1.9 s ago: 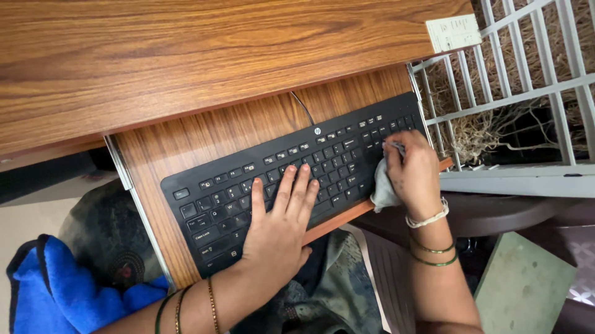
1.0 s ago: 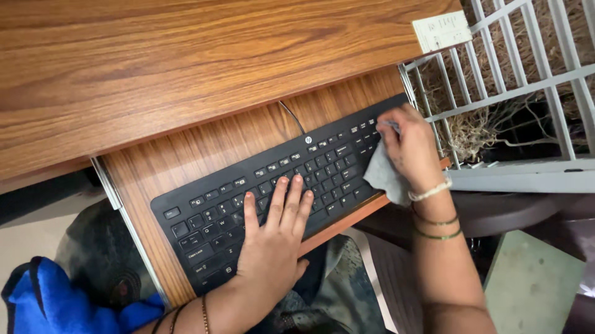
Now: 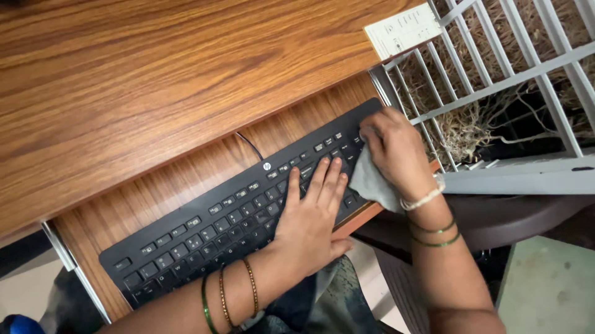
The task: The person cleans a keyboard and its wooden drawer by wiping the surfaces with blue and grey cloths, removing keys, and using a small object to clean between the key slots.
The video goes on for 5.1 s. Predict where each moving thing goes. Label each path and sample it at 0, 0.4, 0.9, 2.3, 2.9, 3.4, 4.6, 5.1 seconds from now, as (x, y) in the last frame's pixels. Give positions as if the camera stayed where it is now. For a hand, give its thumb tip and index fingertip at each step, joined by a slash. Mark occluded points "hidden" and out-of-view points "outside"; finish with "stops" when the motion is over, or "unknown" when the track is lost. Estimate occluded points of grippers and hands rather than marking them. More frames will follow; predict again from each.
grey cloth: (370, 176) (375, 198) (366, 183) (387, 183) (371, 160) (352, 172) (393, 205) (369, 244)
left hand: (351, 248)/(341, 174) (349, 245)/(341, 173) (349, 247)/(340, 175) (349, 246)/(342, 176) (348, 244)/(342, 174) (349, 243)/(342, 175) (352, 241)/(342, 174) (353, 231)/(347, 177)
right hand: (367, 132)/(367, 130) (378, 166)/(375, 161) (363, 138)/(363, 134) (387, 134)/(386, 134) (370, 119)/(368, 114) (338, 123)/(338, 118) (407, 180)/(406, 167) (381, 224)/(376, 213)

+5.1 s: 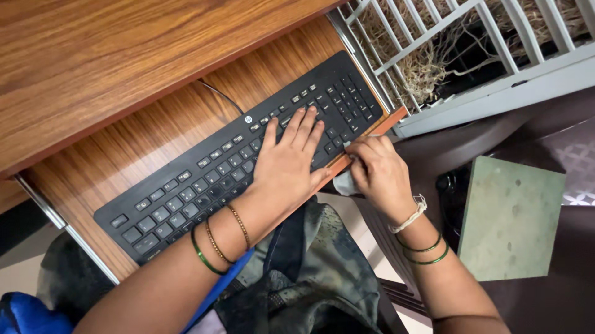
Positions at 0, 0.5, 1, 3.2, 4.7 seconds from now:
grey cloth: (346, 180) (351, 184) (320, 210) outside outside
blue cloth: (33, 315) (33, 315) (33, 315) outside (261, 221)
black keyboard: (244, 161) (240, 149) (236, 156) stops
left hand: (330, 172)/(318, 120) (323, 162)/(313, 109) (306, 200)/(310, 158) outside (163, 267)/(51, 206)
right hand: (355, 160)/(349, 150) (357, 159)/(351, 151) (324, 196)/(314, 181) outside (236, 141)/(210, 108)

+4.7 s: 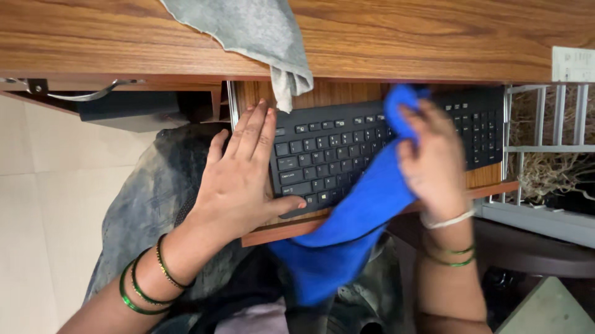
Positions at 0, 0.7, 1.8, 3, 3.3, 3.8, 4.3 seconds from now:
blue cloth: (358, 213) (370, 262) (378, 258) (388, 221) (386, 233) (368, 222) (356, 218)
left hand: (300, 206)/(267, 109) (308, 255)/(319, 219) (387, 261)/(386, 217) (374, 223)/(366, 210) (317, 200)/(305, 127) (309, 209)/(284, 111) (308, 208)/(282, 110)
right hand: (406, 141)/(404, 106) (388, 247)/(365, 228) (408, 195)/(405, 185) (349, 232)/(364, 180) (382, 171)/(387, 166) (333, 136)/(344, 134) (327, 137)/(341, 132)

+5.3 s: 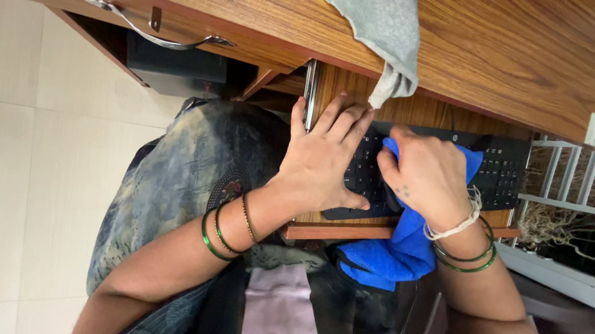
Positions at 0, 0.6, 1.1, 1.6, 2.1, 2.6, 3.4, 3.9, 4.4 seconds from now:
blue cloth: (409, 227) (405, 224) (424, 204) (426, 218) (440, 203) (446, 215) (466, 230) (455, 218) (462, 226)
left hand: (362, 209)/(366, 110) (358, 220)/(359, 108) (351, 223)/(359, 107) (352, 225)/(359, 114) (353, 224)/(357, 115) (352, 229)/(358, 117) (397, 222)/(417, 130) (399, 220)/(417, 131) (400, 219)/(422, 134)
right hand: (383, 146)/(396, 143) (380, 136)/(387, 129) (368, 170)/(362, 153) (395, 161)/(389, 150) (369, 160)/(367, 147) (414, 163)/(411, 152) (451, 160)/(453, 153) (438, 142)/(445, 139) (478, 151)/(480, 148)

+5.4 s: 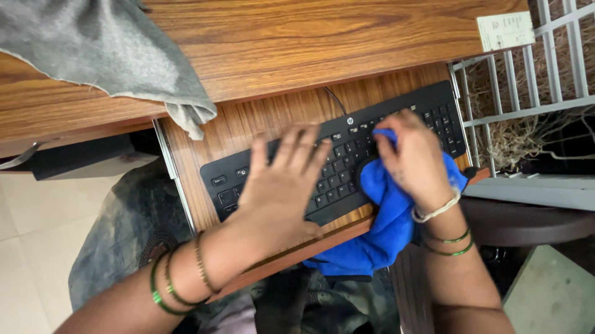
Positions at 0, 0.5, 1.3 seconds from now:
left hand: (319, 238)/(325, 140) (342, 213)/(361, 117) (342, 212)/(359, 113)
right hand: (379, 139)/(380, 131) (381, 129)/(382, 124) (390, 114)/(392, 110)

